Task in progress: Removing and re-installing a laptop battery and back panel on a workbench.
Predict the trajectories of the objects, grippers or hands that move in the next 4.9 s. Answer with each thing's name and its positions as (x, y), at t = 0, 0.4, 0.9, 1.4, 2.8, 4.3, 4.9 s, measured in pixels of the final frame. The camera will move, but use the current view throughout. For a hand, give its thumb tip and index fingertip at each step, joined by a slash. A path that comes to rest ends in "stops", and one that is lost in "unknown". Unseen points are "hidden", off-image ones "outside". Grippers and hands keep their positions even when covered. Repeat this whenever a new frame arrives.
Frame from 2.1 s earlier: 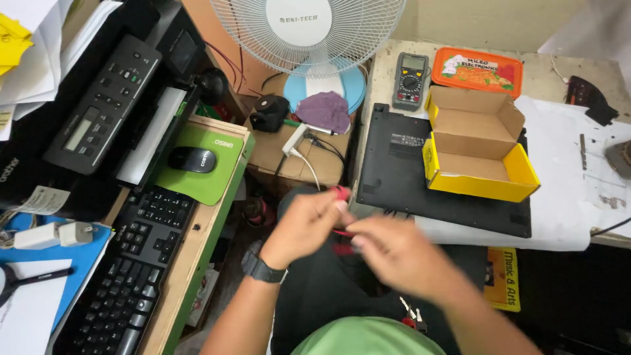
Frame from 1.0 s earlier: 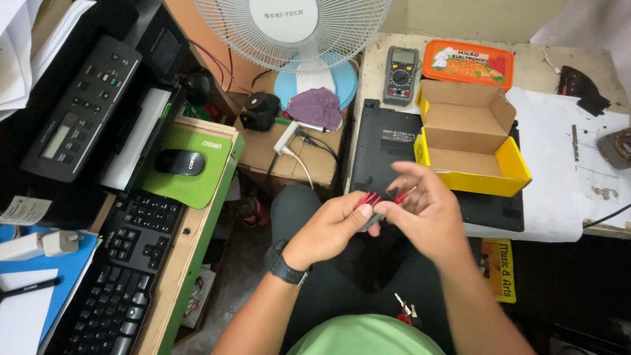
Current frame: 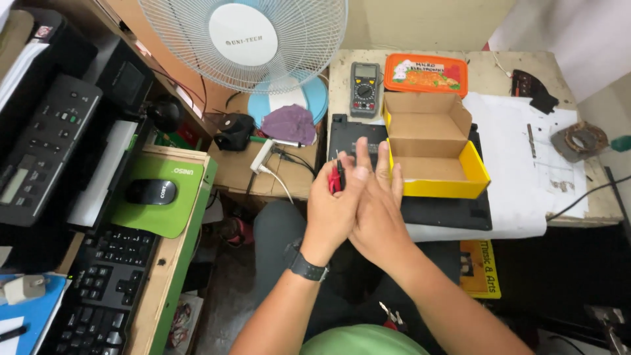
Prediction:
red and black test leads: (336, 179) (316, 176) (321, 174) (335, 166) (442, 136) (435, 165) (437, 162)
grey digital multimeter: (365, 90) (365, 90) (359, 80) (420, 93) (440, 189) stops
left hand: (367, 174)/(355, 160) (337, 164)/(336, 178) (343, 166)/(342, 179) (357, 163)/(354, 172) (435, 116)/(454, 127) (434, 172)/(424, 166) (429, 180)/(426, 165)
right hand: (337, 195)/(345, 156) (355, 85)/(356, 72) (352, 89)/(363, 73) (425, 97)/(413, 66) (442, 151)/(448, 114) (452, 179)/(438, 171) (438, 177)/(445, 179)

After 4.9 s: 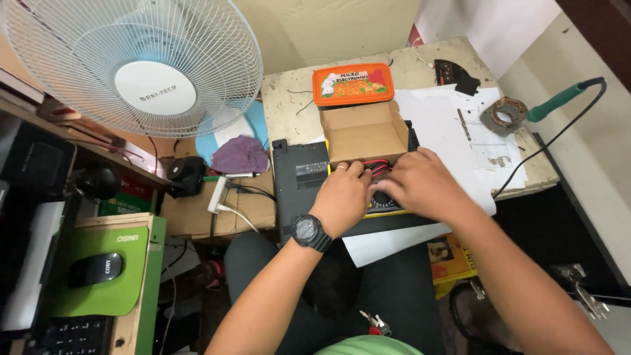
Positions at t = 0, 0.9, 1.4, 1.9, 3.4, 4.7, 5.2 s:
yellow cardboard box: (369, 163) (380, 180) (378, 186) (381, 178) (376, 201) (372, 189) (374, 190)
left hand: (373, 188)/(368, 173) (368, 186)/(364, 177) (334, 199)/(304, 167) (338, 180)/(325, 156) (343, 237)/(332, 218) (339, 224)/(343, 189) (359, 226)/(327, 176)
right hand: (380, 184)/(389, 183) (407, 180)/(408, 152) (407, 189)/(406, 155) (425, 182)/(424, 144) (414, 235)/(423, 212) (411, 221)/(406, 195) (406, 162)/(415, 141)

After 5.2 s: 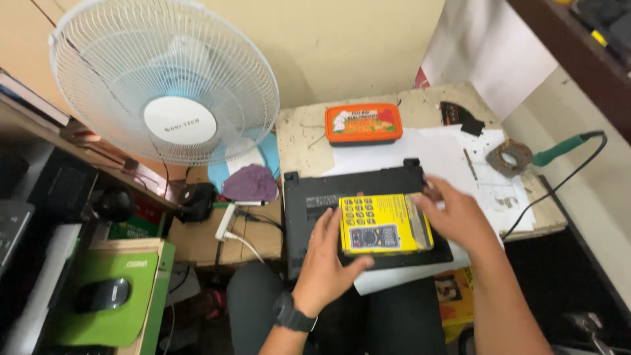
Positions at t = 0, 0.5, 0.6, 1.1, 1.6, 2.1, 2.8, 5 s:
yellow cardboard box: (385, 224) (388, 223) (388, 224) (365, 181) (364, 129) (370, 142) stops
orange-lidded container: (363, 124) (360, 124) (360, 124) (406, 90) (400, 101) (367, 109) (372, 115) (372, 115)
black laptop: (335, 207) (335, 207) (335, 207) (335, 207) (335, 207) (367, 214) (358, 219) (367, 218)
left hand: (369, 260)/(339, 209) (365, 263)/(363, 201) (365, 264)/(363, 201) (344, 220)/(343, 161) (351, 153)/(343, 101) (303, 189)/(298, 175) (300, 249)/(291, 232) (404, 271)/(410, 242)
right hand: (417, 198)/(424, 178) (374, 154)/(355, 101) (375, 149)/(355, 103) (415, 130)/(414, 70) (415, 141)/(406, 83) (386, 139)/(371, 93) (415, 213)/(423, 192) unknown

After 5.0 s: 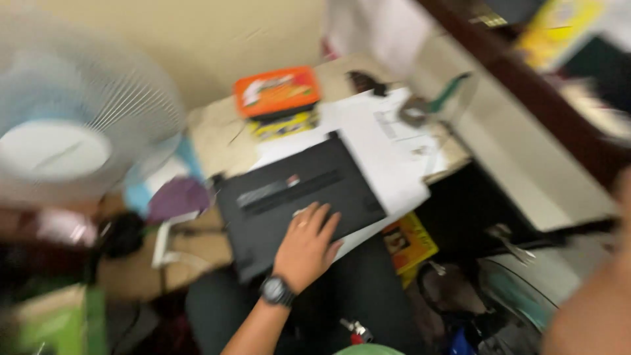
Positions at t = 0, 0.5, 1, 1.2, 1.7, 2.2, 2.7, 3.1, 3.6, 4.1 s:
long black laptop battery: hidden hidden (355, 122) (325, 133) (321, 172) (284, 168) (278, 157) (299, 148) (296, 132) (295, 129)
left hand: (339, 242)/(338, 215) (337, 241)/(333, 216) (335, 246)/(331, 218) (341, 255)/(325, 232) (273, 220)/(262, 216) (227, 191)/(227, 182) (221, 172)/(221, 161) (225, 189)/(209, 187) (223, 178)/(206, 186) (211, 186)/(207, 190)

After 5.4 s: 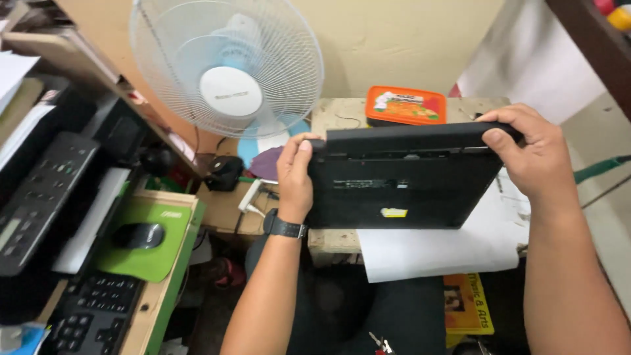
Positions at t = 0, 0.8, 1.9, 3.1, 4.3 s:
black laptop: (394, 187) (395, 187) (404, 198) (397, 195) (393, 201)
long black laptop battery: (419, 138) (413, 139) (415, 156) (418, 167) (395, 164)
left hand: (306, 143)/(319, 140) (325, 153)/(320, 143) (337, 172)/(317, 146) (303, 174)/(325, 163) (320, 172)/(311, 152)
right hand: (487, 129)/(481, 124) (473, 131)/(467, 121) (481, 159)/(477, 136) (473, 171)/(463, 151) (409, 163)/(399, 146)

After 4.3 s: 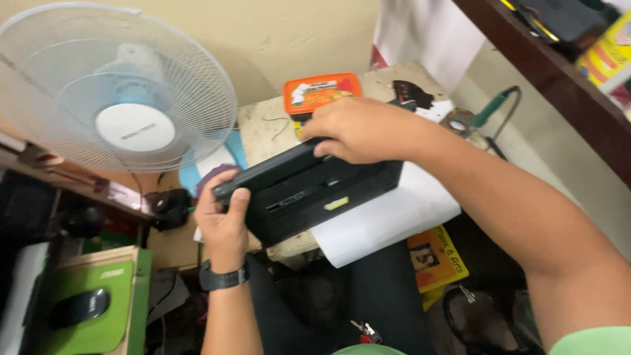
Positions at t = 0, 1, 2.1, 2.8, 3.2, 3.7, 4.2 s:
black laptop: (315, 193) (314, 188) (324, 201) (312, 210) (313, 197) stops
long black laptop battery: (306, 158) (407, 59) (358, 129) (335, 168) (317, 151) stops
left hand: (239, 186)/(224, 169) (239, 186)/(234, 173) (281, 231)/(267, 217) (272, 222)/(254, 204) (266, 206)/(250, 187) (264, 205)/(250, 189) (264, 203)/(245, 179)
right hand: (317, 154)/(304, 139) (387, 76)/(383, 48) (363, 139)/(354, 122) (354, 167)/(338, 148) (337, 156)/(321, 137) (332, 151)/(315, 137) (329, 153)/(316, 138)

